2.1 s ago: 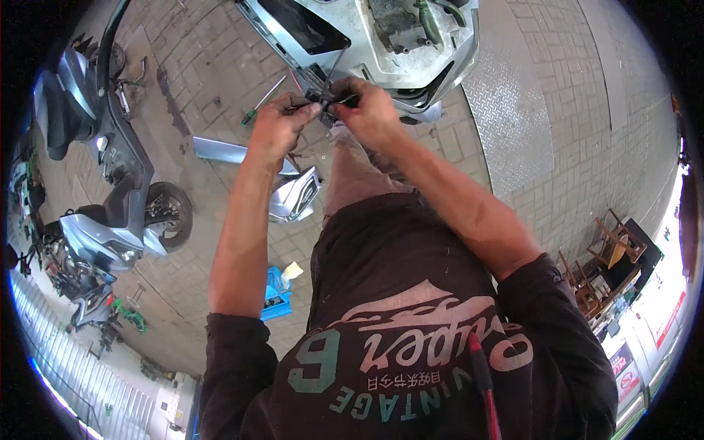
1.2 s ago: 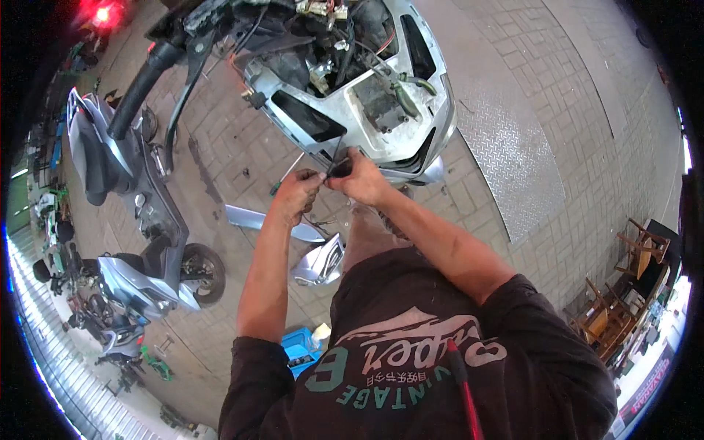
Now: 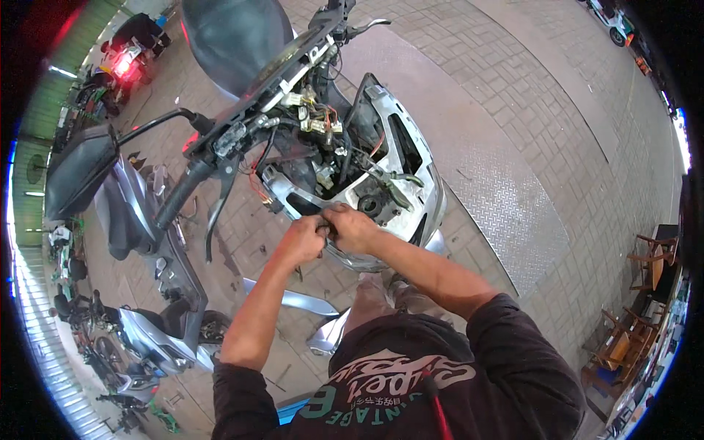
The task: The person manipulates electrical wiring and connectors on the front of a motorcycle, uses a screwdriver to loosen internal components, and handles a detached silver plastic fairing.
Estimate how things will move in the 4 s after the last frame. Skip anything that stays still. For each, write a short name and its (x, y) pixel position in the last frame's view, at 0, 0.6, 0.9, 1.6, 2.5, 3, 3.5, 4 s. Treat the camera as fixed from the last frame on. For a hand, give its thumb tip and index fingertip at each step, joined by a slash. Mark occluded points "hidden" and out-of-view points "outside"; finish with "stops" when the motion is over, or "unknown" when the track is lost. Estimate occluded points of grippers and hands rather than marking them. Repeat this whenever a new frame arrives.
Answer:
thin purple wire wrapped in black tape: (327, 223) (313, 226) hidden hidden (326, 185) (314, 151) (311, 146) hidden
left hand: (327, 229)/(329, 226) (303, 229)/(302, 228) (308, 209)/(318, 206) (325, 211)/(326, 203) (330, 201)/(327, 170) (323, 150)/(321, 145) (322, 150)/(320, 144) (317, 143)/(317, 126)
right hand: (334, 231)/(327, 218) (327, 221)/(325, 212) (328, 198)/(323, 194) (339, 201)/(338, 193) (333, 193)/(328, 181) (349, 167)/(360, 149) (352, 146)/(353, 139) (346, 153)/(345, 114)

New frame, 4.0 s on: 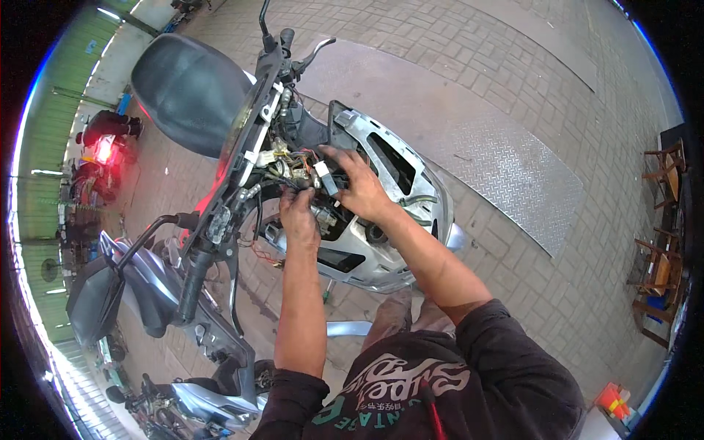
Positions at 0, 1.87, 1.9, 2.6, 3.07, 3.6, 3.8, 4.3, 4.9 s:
multicoloured wire bundle with white connectors: (297, 168) (289, 166) (290, 165) (284, 156) (286, 157) (288, 157) (287, 160) (289, 150) (292, 156)
left hand: (309, 189)/(303, 171) (285, 208)/(282, 204) (286, 208)/(283, 205) (293, 169)/(280, 176) (297, 179)/(294, 174) (285, 173)/(290, 168) (284, 172)/(286, 170) (298, 170)/(288, 158) (303, 179)/(299, 173)
right hand: (339, 189)/(325, 151) (296, 135)/(301, 122) (298, 137)/(302, 121) (290, 152)/(288, 142) (309, 159)/(306, 146) (303, 165)/(308, 151) (302, 175)/(307, 158) (295, 158)/(294, 156) (301, 159)/(303, 152)

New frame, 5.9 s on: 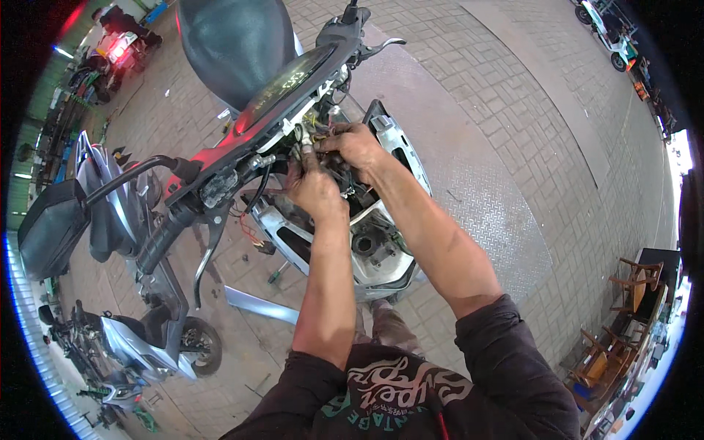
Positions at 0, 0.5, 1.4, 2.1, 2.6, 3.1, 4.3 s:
multicoloured wire bundle with white connectors: (313, 137) (304, 120) (298, 114) (290, 114) (291, 117) (301, 121) (308, 141)
scooter handlebar with dashboard and mirrors: (279, 113) (279, 113) (279, 113) (279, 113) (279, 113) (279, 113) (209, 132)
left hand: (306, 146)/(309, 142) (302, 137)/(304, 134) (313, 153)/(290, 119) (326, 162)/(306, 142) (320, 165)/(300, 137) (322, 171)/(300, 131) (132, 183)/(141, 174)
right hand: (315, 146)/(316, 141) (298, 128)/(312, 122) (318, 79)/(346, 82) (301, 109)/(314, 97) (297, 112)/(307, 95) (307, 113)/(312, 99) (412, 250)/(419, 229)

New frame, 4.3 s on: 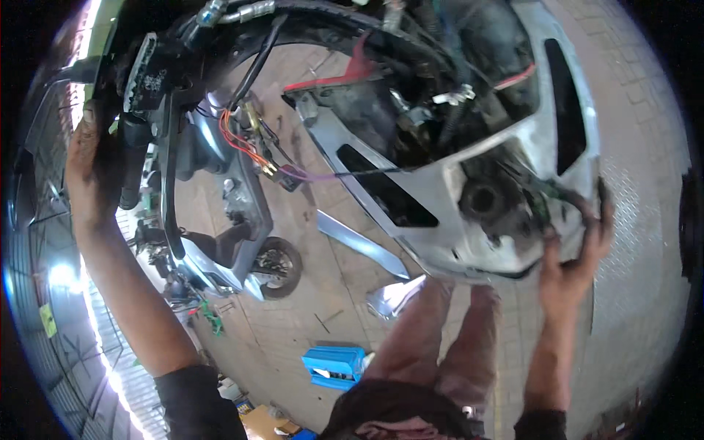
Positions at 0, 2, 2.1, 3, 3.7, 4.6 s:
long screwdriver with green and black handle: hidden (340, 212) (340, 212) (393, 200) (393, 207) (419, 168)
scooter handlebar with dashboard and mirrors: (225, 16) hidden hidden hidden outside outside
right hand: (554, 231)/(576, 198) (407, 298)/(416, 281) (388, 277)/(395, 263) (375, 212)/(383, 208) (445, 299)/(469, 270) (455, 294)/(469, 257)

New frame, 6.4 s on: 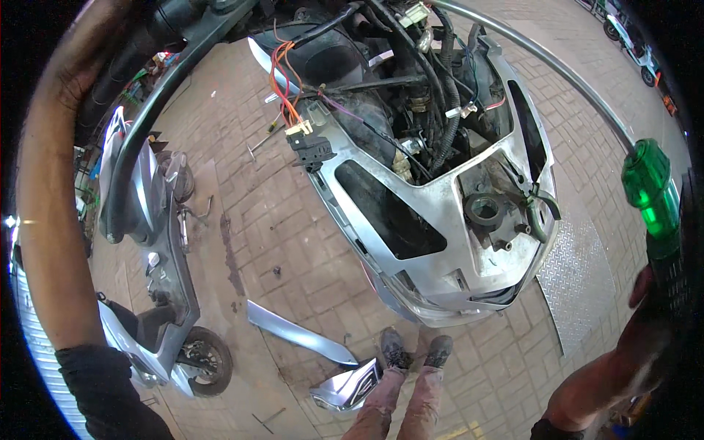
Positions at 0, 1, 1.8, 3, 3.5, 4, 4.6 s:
long screwdriver with green and black handle: hidden (522, 135) (515, 121) (516, 116) (588, 99) (584, 86) (578, 92)
scooter handlebar with dashboard and mirrors: (275, 9) outside outside outside stops

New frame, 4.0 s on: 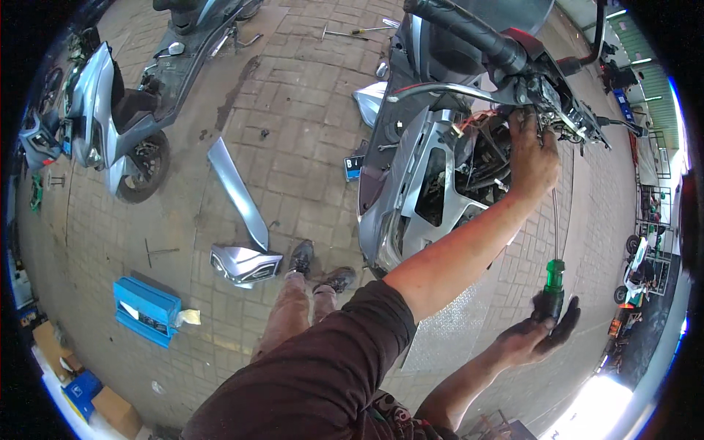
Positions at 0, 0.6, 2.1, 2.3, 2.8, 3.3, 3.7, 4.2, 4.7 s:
long screwdriver with green and black handle: (556, 240) (551, 238) (548, 231) (544, 229) (546, 258) (537, 238) (546, 235) (564, 271) (554, 249)
left hand: (548, 129)/(531, 107) (550, 133)/(517, 99) (533, 125)/(506, 78) (507, 117)/(493, 69) (478, 100)/(471, 67) (482, 94)/(481, 54) (473, 92)/(480, 47) (500, 76)/(490, 59) (488, 55)/(487, 50)
right hand: (557, 320)/(575, 306) (553, 319)/(571, 302) (550, 312)/(569, 292) (548, 309)/(563, 288) (524, 292)/(538, 277) (507, 272)/(516, 252) (531, 261)/(531, 241) (551, 283)/(558, 275) (542, 269)/(547, 251)

